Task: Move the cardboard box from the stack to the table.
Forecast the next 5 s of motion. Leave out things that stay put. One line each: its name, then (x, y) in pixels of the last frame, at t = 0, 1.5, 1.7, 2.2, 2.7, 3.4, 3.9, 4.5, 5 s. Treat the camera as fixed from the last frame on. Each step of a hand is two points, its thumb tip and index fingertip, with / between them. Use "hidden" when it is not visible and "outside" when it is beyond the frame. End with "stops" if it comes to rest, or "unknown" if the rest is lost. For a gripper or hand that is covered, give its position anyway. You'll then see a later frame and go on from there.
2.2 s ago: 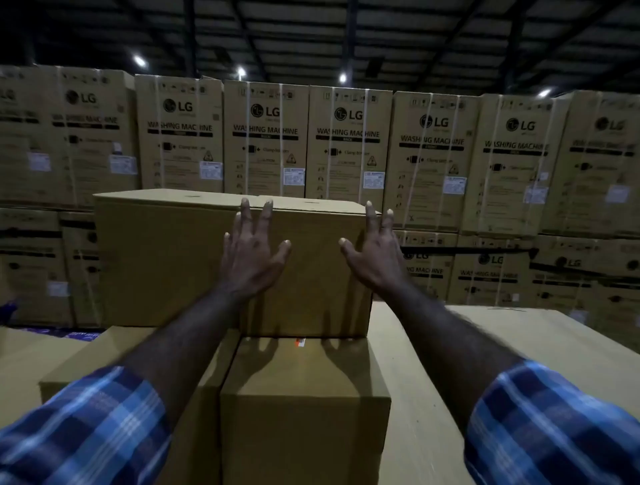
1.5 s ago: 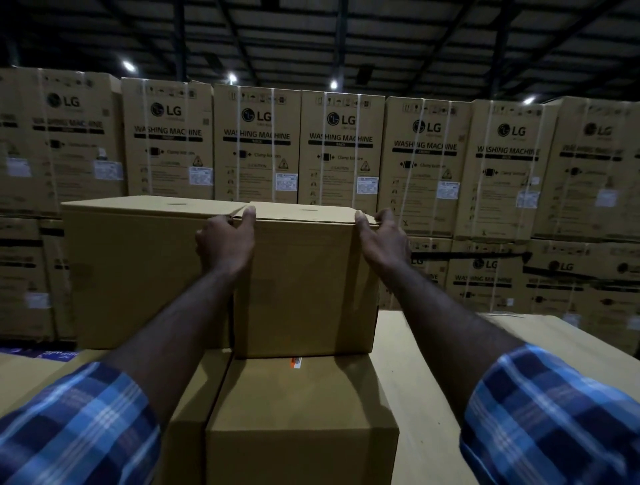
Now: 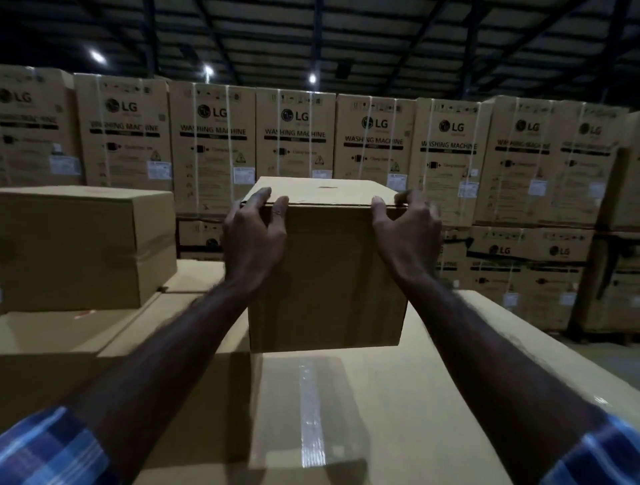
stapled cardboard box: (328, 265) (407, 461) (409, 459) (396, 449) (383, 440) (390, 430) stops
orange and white label: (327, 187) (327, 187) (327, 187) (327, 187) (370, 370) (386, 363) (389, 358) (391, 353) (396, 353)
left hand: (283, 199)/(267, 184) (350, 441)/(337, 426) (361, 434)/(340, 423) (338, 390)/(324, 376) (327, 371)/(316, 350) (340, 377)/(320, 354) (342, 378)/(319, 353) (344, 381)/(323, 359) (342, 380)/(321, 360)
right hand: (378, 195)/(397, 194) (444, 430)/(457, 411) (444, 429)/(453, 412) (399, 377)/(398, 365) (364, 367)/(351, 361) (366, 373)/(359, 365) (367, 373)/(366, 373) (379, 346)/(385, 349) (394, 338)/(385, 345)

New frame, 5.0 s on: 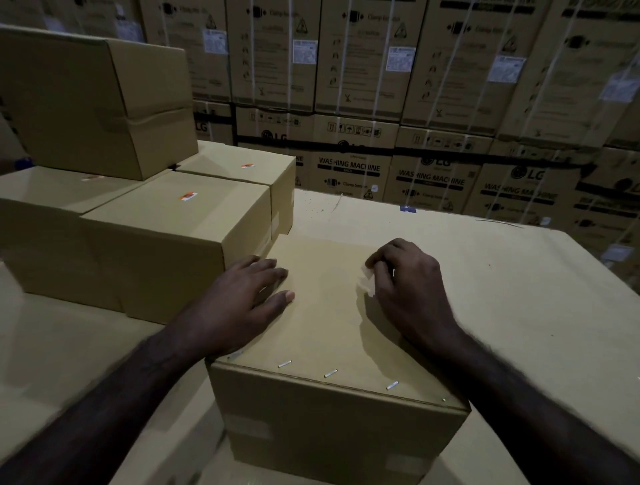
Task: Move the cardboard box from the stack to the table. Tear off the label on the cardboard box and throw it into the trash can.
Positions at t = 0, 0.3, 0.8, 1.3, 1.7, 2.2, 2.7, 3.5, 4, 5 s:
stapled cardboard box: (335, 362) (333, 363) (333, 365) (331, 367) (332, 369) (339, 413) stops
orange and white label: (367, 279) hidden hidden hidden hidden (479, 296) outside outside outside hidden
left hand: (291, 294)/(289, 267) (291, 289)/(281, 263) (290, 291)/(284, 261) (288, 292)/(283, 263) (287, 296)/(278, 262) (448, 386)/(430, 324) outside unknown
right hand: (380, 261)/(369, 267) (327, 285)/(360, 245) (330, 284)/(364, 240) (356, 272)/(386, 249) (389, 276)/(396, 253) (542, 332)/(542, 316) outside unknown

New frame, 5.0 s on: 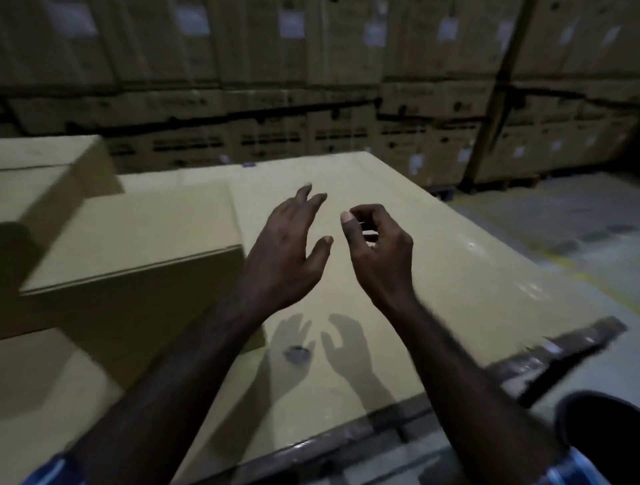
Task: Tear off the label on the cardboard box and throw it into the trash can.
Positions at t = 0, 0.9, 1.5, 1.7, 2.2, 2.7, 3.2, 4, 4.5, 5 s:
stapled cardboard box: (140, 275) (119, 285) (215, 246) (292, 228) (406, 196) (423, 187) (351, 191) stops
left hand: (328, 237)/(324, 192) (77, 259)/(48, 245) (185, 211)/(160, 198) (262, 198)/(238, 187) (379, 181)/(352, 174) (402, 178)/(378, 167) (346, 165)/(323, 147) outside outside outside
right hand: (347, 214)/(349, 216) (180, 240)/(221, 221) (273, 204)/(303, 192) (337, 193)/(361, 184) (431, 177)/(444, 169) (445, 171)/(452, 165) (367, 158)/(376, 152) outside outside outside

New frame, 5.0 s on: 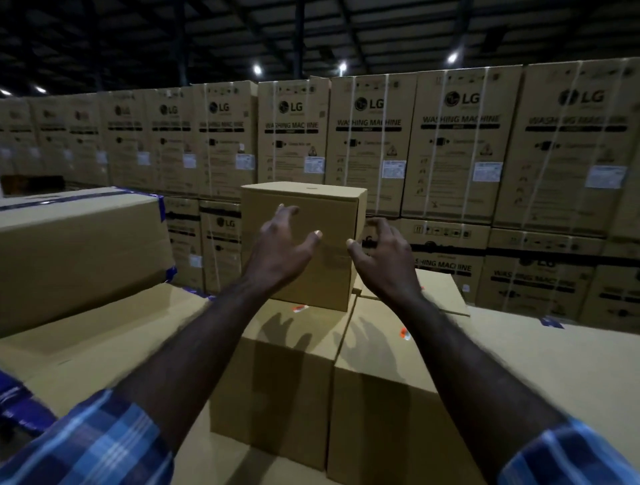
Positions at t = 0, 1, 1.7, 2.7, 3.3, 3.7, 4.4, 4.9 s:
plain cardboard box: (303, 246) (322, 252) (356, 226) (556, 287) (626, 463) outside outside outside
left hand: (318, 230)/(296, 202) (275, 199)/(263, 180) (307, 179)/(286, 152) outside outside outside outside outside
right hand: (350, 239)/(368, 218) (319, 204)/(342, 186) (357, 182)/(382, 152) outside outside outside outside outside

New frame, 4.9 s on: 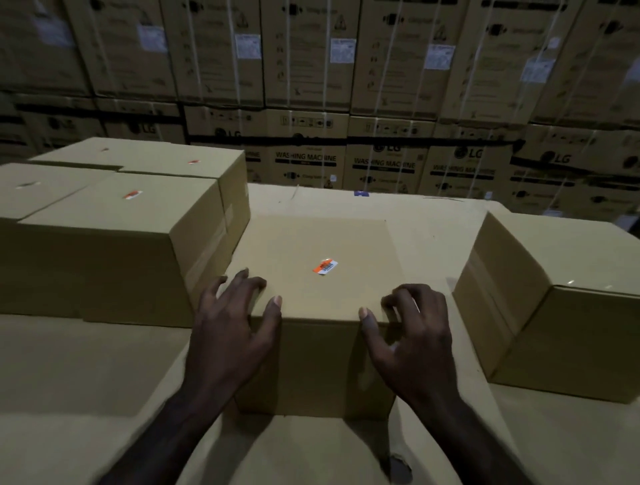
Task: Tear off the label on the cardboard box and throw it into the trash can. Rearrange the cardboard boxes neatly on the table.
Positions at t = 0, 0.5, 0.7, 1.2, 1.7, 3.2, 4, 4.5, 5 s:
plain cardboard box: (318, 318) (309, 318) (307, 316) (308, 313) (308, 312) (312, 314) (319, 320) (303, 321) (303, 321)
orange and white label: (325, 266) (322, 268) (319, 269) (328, 253) hidden hidden (364, 246) (451, 272) outside
left hand: (277, 301)/(266, 284) (290, 276)/(281, 257) (293, 274)/(284, 254) (298, 273)/(288, 253) (298, 273)/(289, 250) (296, 272)/(289, 249) (305, 272)/(295, 245) (408, 292)/(402, 247) outside
right hand: (366, 311)/(382, 309) (315, 267)/(317, 258) (316, 267)/(314, 263) (328, 246)/(329, 243) (335, 248)/(332, 247) (311, 263)/(331, 232) (368, 248)/(368, 233) (464, 290)/(462, 275) outside

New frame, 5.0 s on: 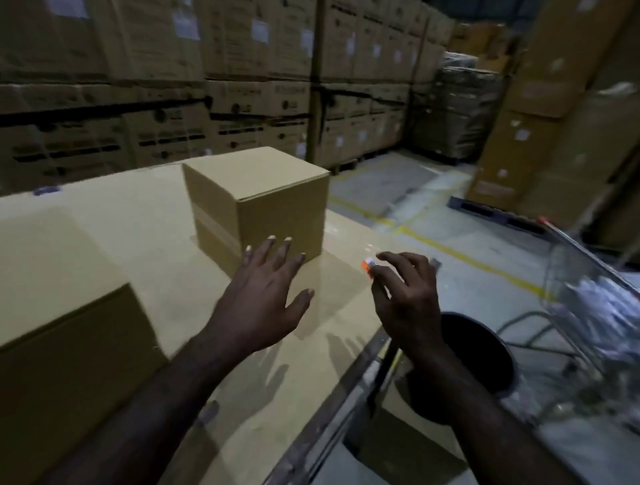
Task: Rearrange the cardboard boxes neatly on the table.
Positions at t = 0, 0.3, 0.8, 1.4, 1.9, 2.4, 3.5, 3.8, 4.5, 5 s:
plain cardboard box: (65, 340) (65, 340) (65, 340) (65, 340) (65, 340) (65, 340) (5, 358) (92, 293) (176, 235) (186, 228)
orange and white label: (368, 266) (465, 297) (480, 342) hidden hidden hidden hidden hidden hidden hidden
left hand: (314, 288)/(304, 254) (425, 297)/(417, 266) (477, 313)/(471, 297) (466, 319)/(462, 305) (467, 310)/(462, 291) (379, 258)/(375, 216) outside (26, 268)/outside (147, 208)/(114, 202) (166, 202)/(134, 194)
right hand: (386, 273)/(376, 266) (476, 306)/(471, 298) (487, 349)/(483, 351) (474, 351)/(468, 343) (474, 311)/(476, 301) (399, 234)/(397, 218) (10, 296)/(51, 268) (100, 240)/(122, 223) (194, 196)/(206, 193) (209, 190)/(216, 186)

